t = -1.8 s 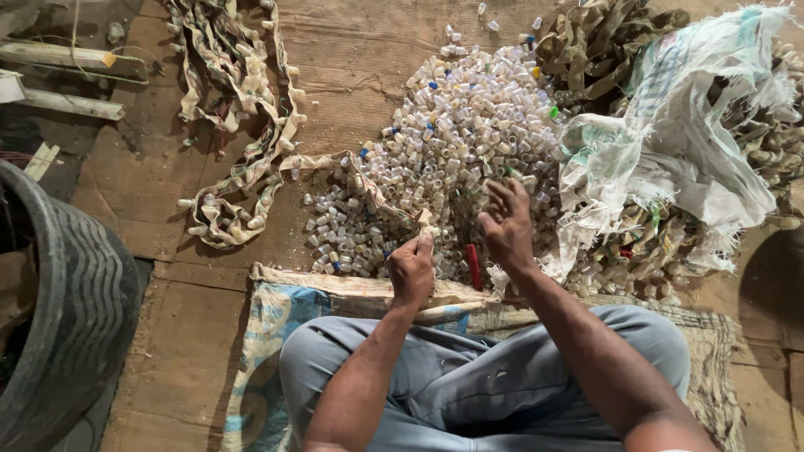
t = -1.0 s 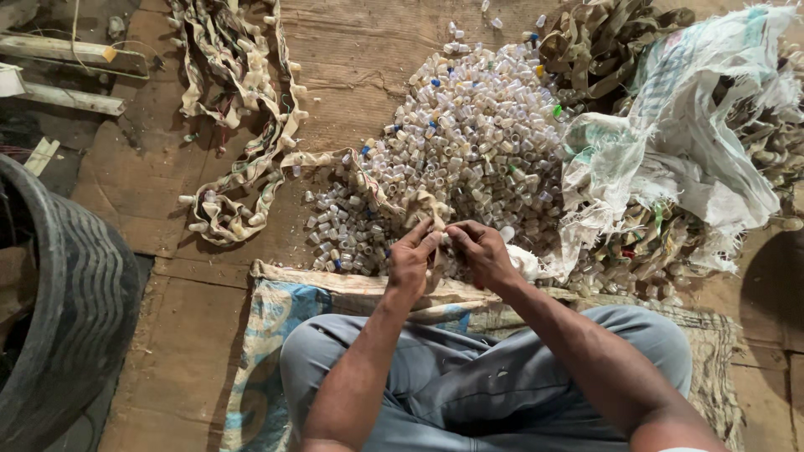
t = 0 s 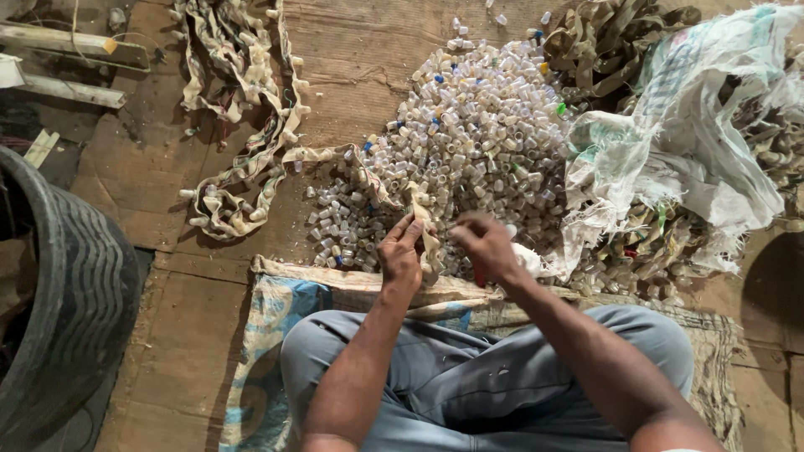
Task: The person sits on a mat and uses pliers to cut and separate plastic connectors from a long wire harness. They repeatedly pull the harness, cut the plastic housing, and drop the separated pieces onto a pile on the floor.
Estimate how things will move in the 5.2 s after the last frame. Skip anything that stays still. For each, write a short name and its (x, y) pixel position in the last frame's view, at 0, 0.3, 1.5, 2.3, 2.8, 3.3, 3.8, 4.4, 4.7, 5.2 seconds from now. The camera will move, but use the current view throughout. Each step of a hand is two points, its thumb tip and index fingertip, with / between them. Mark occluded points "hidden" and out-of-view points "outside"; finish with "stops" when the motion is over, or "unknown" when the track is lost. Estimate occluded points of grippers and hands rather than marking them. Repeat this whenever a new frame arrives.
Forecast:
long beige wire harness strip with plastic caps: (425, 226) (431, 227) (436, 213) (441, 225) (444, 223) (427, 228) (437, 235) (440, 232) (436, 230) (446, 225)
left hand: (418, 220)/(420, 211) (427, 221)/(415, 216) (419, 222)/(432, 212) (441, 229)/(439, 227) (437, 227)/(438, 226) (416, 224)/(418, 223) (438, 235)/(431, 224) (438, 232)/(426, 222) (434, 225)/(420, 216) (436, 232)/(439, 230)
right hand: (455, 233)/(453, 229) (453, 234)/(446, 239) (454, 236)/(458, 218) (459, 233)/(452, 226) (465, 230)/(459, 226) (428, 272)/(433, 247) (451, 239)/(449, 240) (466, 235)/(458, 231) (463, 225)/(461, 215) (472, 220)/(473, 218)

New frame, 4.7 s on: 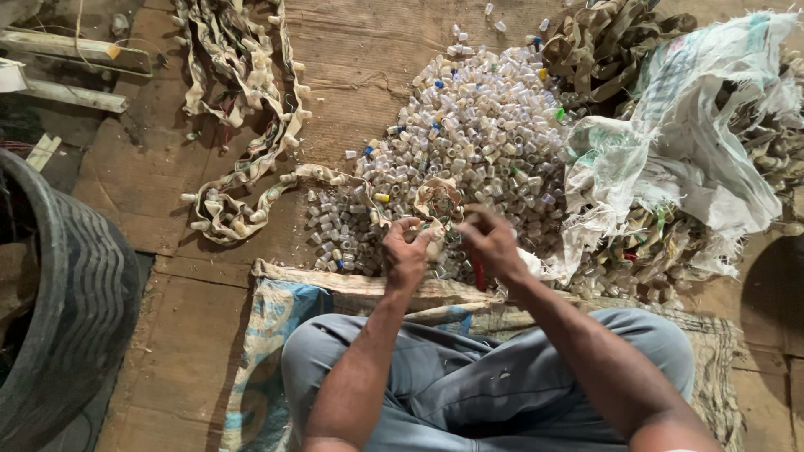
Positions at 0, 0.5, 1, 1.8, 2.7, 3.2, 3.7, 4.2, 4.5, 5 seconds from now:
long beige wire harness strip with plastic caps: (433, 232) (444, 228) (437, 221) (448, 222) (445, 225) (447, 223) (446, 229) (443, 222) (448, 218) (452, 220)
left hand: (432, 227)/(418, 219) (434, 234)/(437, 233) (422, 225)/(425, 215) (445, 244)/(440, 221) (438, 228)/(435, 222) (447, 237)/(444, 224) (439, 236)/(440, 223) (442, 227)/(440, 217) (438, 233)/(420, 196) (443, 237)/(443, 233)
right hand: (460, 228)/(458, 218) (469, 223)/(470, 220) (451, 244)/(446, 241) (455, 232)/(450, 238) (458, 233)/(455, 225) (462, 224)/(455, 225) (457, 232)/(452, 225) (483, 222)/(493, 198) (467, 220)/(462, 214) (482, 214)/(486, 194)

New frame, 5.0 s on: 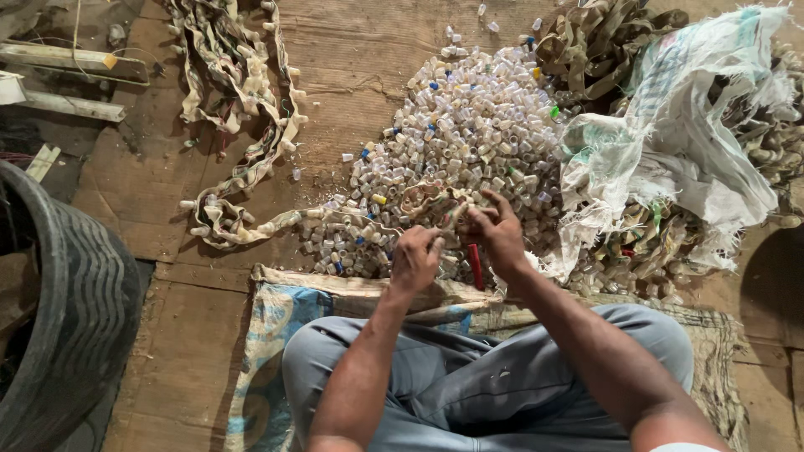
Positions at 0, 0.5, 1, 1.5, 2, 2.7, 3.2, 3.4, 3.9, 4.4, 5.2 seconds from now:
right hand: (478, 213)/(482, 194) (456, 231)/(454, 226) (462, 228)/(462, 227) (459, 229)/(461, 212) (478, 208)/(469, 205) (453, 232)/(454, 240) (454, 231)/(451, 230) (453, 230)/(447, 228) (458, 223)/(454, 228) (458, 228)/(456, 225) (456, 234)/(455, 226)

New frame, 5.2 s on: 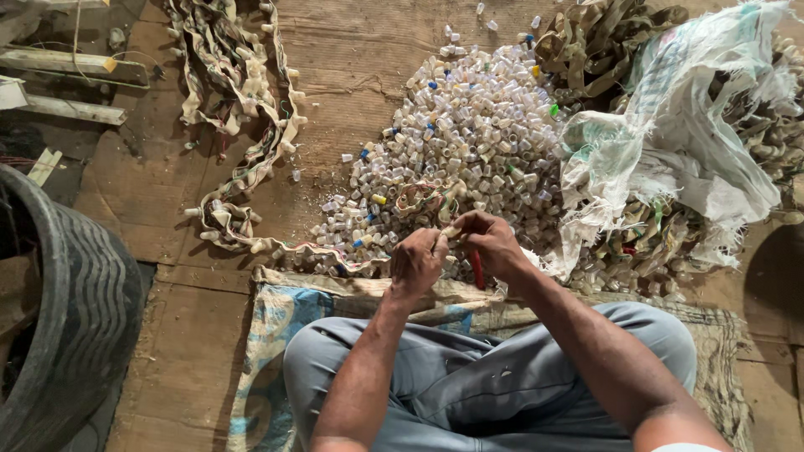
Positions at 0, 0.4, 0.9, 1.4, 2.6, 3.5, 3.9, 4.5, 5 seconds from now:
long beige wire harness strip with plastic caps: (447, 232) (446, 231) (434, 221) (443, 219) (441, 217) (448, 227) (443, 227) (438, 225) (453, 225)
left hand: (442, 236)/(437, 241) (444, 236)/(439, 239) (427, 234)/(434, 211) (432, 231)/(428, 216) (431, 226)/(430, 225) (439, 234)/(440, 230) stops
right hand: (457, 234)/(455, 226) (459, 225)/(456, 226) (457, 237)/(455, 225) (446, 240)/(443, 247) (477, 221)/(472, 213) (456, 223)/(462, 240) (450, 234)/(455, 218) (490, 212)/(510, 182) (475, 209)/(476, 201)

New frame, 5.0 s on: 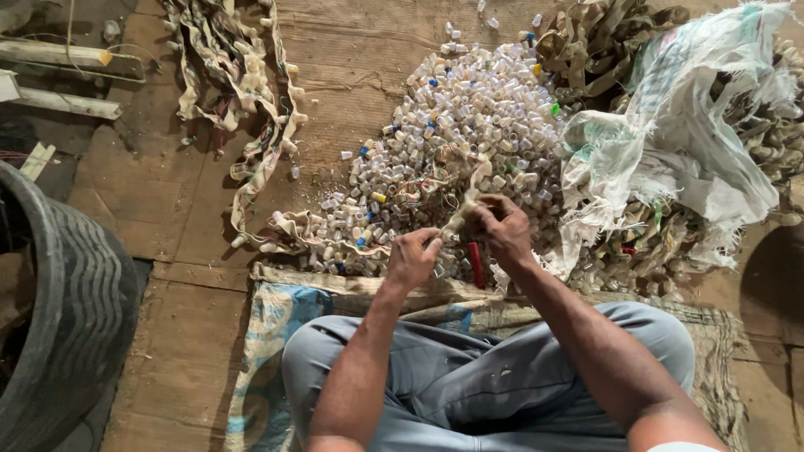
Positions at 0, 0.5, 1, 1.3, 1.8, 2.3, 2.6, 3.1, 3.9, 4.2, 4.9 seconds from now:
left hand: (438, 239)/(439, 231) (440, 237)/(441, 228) (438, 233)/(439, 226) (440, 235)/(444, 229) (442, 238)/(444, 234) (441, 234)/(439, 229) (440, 233)/(438, 229) (440, 231)/(437, 227) (446, 241)/(456, 238) (443, 232)/(439, 230) (439, 232)/(440, 232)
right hand: (476, 208)/(477, 200) (462, 225)/(459, 227) (488, 204)/(498, 197) (458, 225)/(458, 223) (464, 220)/(456, 226) (457, 229)/(456, 222) (460, 231)/(459, 222) (464, 221)/(461, 212) (490, 201)/(485, 197) (447, 235)/(453, 231) (455, 235)/(459, 227)

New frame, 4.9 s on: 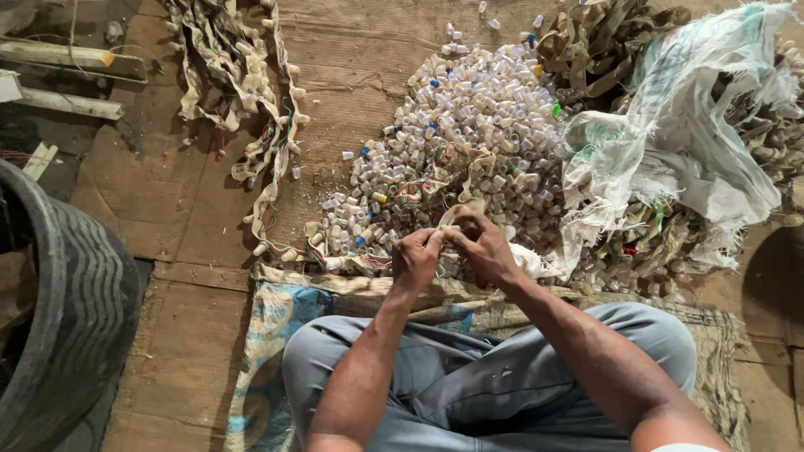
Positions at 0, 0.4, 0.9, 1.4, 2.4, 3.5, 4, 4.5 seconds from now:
right hand: (455, 234)/(459, 226) (465, 235)/(461, 231) (434, 250)/(434, 251) (457, 222)/(461, 240) (461, 232)/(458, 221) (445, 240)/(447, 239) (448, 238)/(447, 236) (455, 232)/(453, 230)

